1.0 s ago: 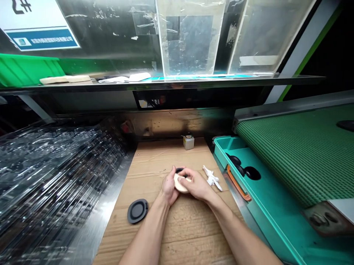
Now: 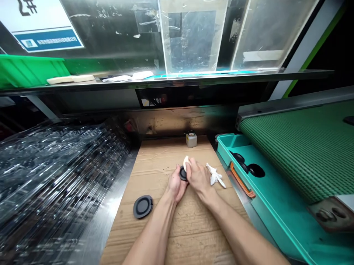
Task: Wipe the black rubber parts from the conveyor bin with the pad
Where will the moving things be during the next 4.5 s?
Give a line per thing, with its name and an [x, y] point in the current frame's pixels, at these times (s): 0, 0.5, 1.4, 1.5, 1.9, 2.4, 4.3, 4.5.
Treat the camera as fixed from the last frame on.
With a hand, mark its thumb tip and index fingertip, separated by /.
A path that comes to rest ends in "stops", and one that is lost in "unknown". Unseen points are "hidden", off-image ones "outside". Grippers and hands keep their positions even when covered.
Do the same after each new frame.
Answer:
white wiping pad: [186, 163] [183, 166] [191, 163] [193, 163] [192, 162] [193, 164] hidden hidden
round black rubber part: [183, 174] [181, 175] [182, 175] [181, 175] [186, 176] [187, 177] hidden [154, 163]
round black rubber part: [350, 121] [350, 121] [350, 121] [350, 121] [350, 121] hidden outside [352, 122]
left hand: [179, 167]/[187, 166] [178, 166]/[186, 164] [176, 167]/[183, 164] [176, 166]/[183, 164] [182, 168]/[188, 166] [197, 182]/[178, 159] outside [315, 118]/[301, 114]
right hand: [184, 170]/[185, 169] [184, 171]/[185, 166] [192, 164]/[194, 160] [195, 163]/[197, 158] [193, 164]/[194, 157] [196, 165]/[197, 161] unknown

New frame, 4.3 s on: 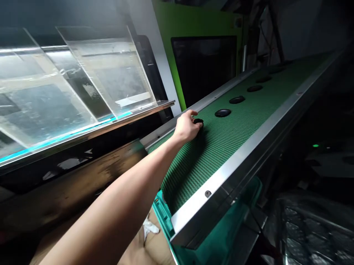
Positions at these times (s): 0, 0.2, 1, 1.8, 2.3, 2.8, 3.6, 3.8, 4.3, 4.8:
white wiping pad: hidden hidden [94, 248] [110, 235] outside outside outside outside outside [109, 261]
round black rubber part: [198, 123] [143, 163] outside outside outside outside outside outside outside outside
left hand: [203, 125]/[199, 115] [149, 155]/[152, 148] outside/[87, 250] [85, 262]/[95, 254] outside/[87, 261] outside/[91, 256] outside outside outside/[88, 254] outside

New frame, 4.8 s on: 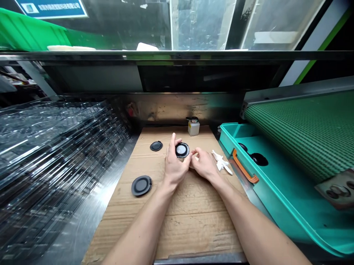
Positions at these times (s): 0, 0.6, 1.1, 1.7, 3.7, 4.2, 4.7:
white wiping pad: [193, 159] [187, 163] [187, 161] [187, 161] hidden [191, 155] [184, 152]
round black rubber part: [182, 150] [178, 148] [127, 186] [142, 185] hidden [133, 186] [133, 186]
round black rubber part: hidden hidden hidden hidden hidden [183, 145] [179, 152]
left hand: [191, 154]/[175, 134] [181, 145]/[181, 142] [134, 183]/[129, 175] [142, 180]/[142, 173] [263, 143]/[260, 139] [183, 145]/[182, 141] [176, 145]/[184, 144]

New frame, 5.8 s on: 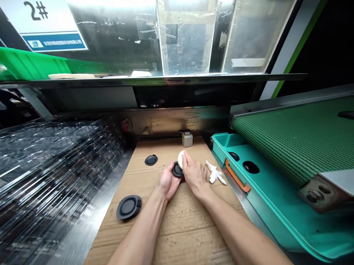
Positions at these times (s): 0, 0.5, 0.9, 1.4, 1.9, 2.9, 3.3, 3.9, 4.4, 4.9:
white wiping pad: [181, 158] [187, 157] [179, 159] [182, 159] [188, 160] [184, 174] [192, 160] [192, 178] stops
round black rubber part: [178, 170] [177, 170] [175, 169] [176, 168] [173, 167] [176, 168] [171, 167] [173, 169] [177, 172] [180, 172]
twisted white cloth: [215, 174] [215, 174] [215, 174] [215, 174] [215, 174] [215, 174] [215, 174] [208, 160] [201, 148] [189, 131]
left hand: [174, 161]/[182, 159] [172, 161]/[179, 160] [174, 161]/[180, 160] [173, 161]/[179, 160] [169, 160]/[175, 158] [172, 161]/[180, 160] [164, 158]/[173, 160] [166, 160]/[179, 164] [170, 159]/[182, 163] [170, 159]/[184, 164]
right hand: [181, 163]/[184, 155] [189, 157]/[192, 153] [179, 167]/[179, 157] [179, 168]/[180, 160] [187, 164]/[188, 157] [182, 171]/[180, 169] [193, 158]/[192, 156] [193, 161]/[194, 166] [202, 146]/[200, 145] [190, 133]/[187, 133]

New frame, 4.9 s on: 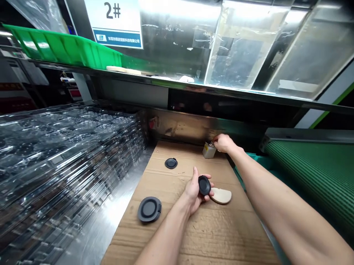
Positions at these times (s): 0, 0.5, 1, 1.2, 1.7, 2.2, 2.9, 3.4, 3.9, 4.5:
round black rubber part: [204, 185] [200, 185] [207, 194] [207, 194] [205, 190] [206, 193] [208, 194] [208, 195] [197, 181] [199, 183]
twisted white cloth: [215, 143] [221, 175] [219, 190] [221, 191] [229, 191] hidden hidden hidden [233, 183] [226, 191]
left hand: [196, 167]/[209, 177] [194, 170]/[205, 176] [203, 173]/[213, 191] [204, 173]/[214, 192] [201, 172]/[212, 188] [203, 172]/[214, 191] [205, 173]/[213, 190] [207, 173]/[215, 192] [195, 174]/[204, 177] [195, 175]/[209, 183]
right hand: [215, 144]/[212, 144] [216, 163]/[213, 164] [211, 185]/[207, 186] [212, 186]/[209, 188] [213, 184]/[209, 183] [210, 186]/[208, 187] [211, 186]/[210, 189] [212, 186]/[210, 188] [221, 177]/[216, 177] [216, 181]/[212, 183]

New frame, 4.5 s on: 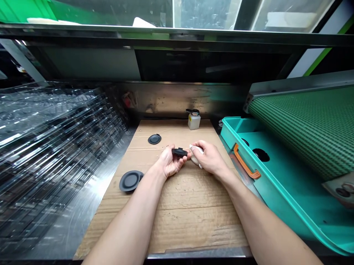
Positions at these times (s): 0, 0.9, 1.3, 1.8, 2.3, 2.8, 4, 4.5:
white wiping pad: [195, 160] [195, 160] [195, 160] [195, 160] [200, 144] [200, 140] [193, 150] [192, 150]
round black rubber part: [179, 152] [189, 162] [189, 163] [178, 152] [177, 150] [179, 147] [183, 143] [189, 145]
twisted white cloth: [196, 152] [193, 153] [204, 154] [218, 155] [233, 157] stops
left hand: [175, 146]/[189, 151] [187, 146]/[196, 160] [188, 145]/[197, 159] [173, 146]/[186, 148] [170, 141]/[183, 146] [173, 138]/[182, 140] [188, 144]/[177, 131] [196, 152]/[181, 126]
right hand: [193, 147]/[191, 150] [193, 154]/[193, 157] [193, 154]/[193, 157] [207, 145]/[207, 142] [197, 148]/[198, 142] [195, 146]/[196, 139] [190, 153]/[191, 151] [195, 155]/[193, 154]

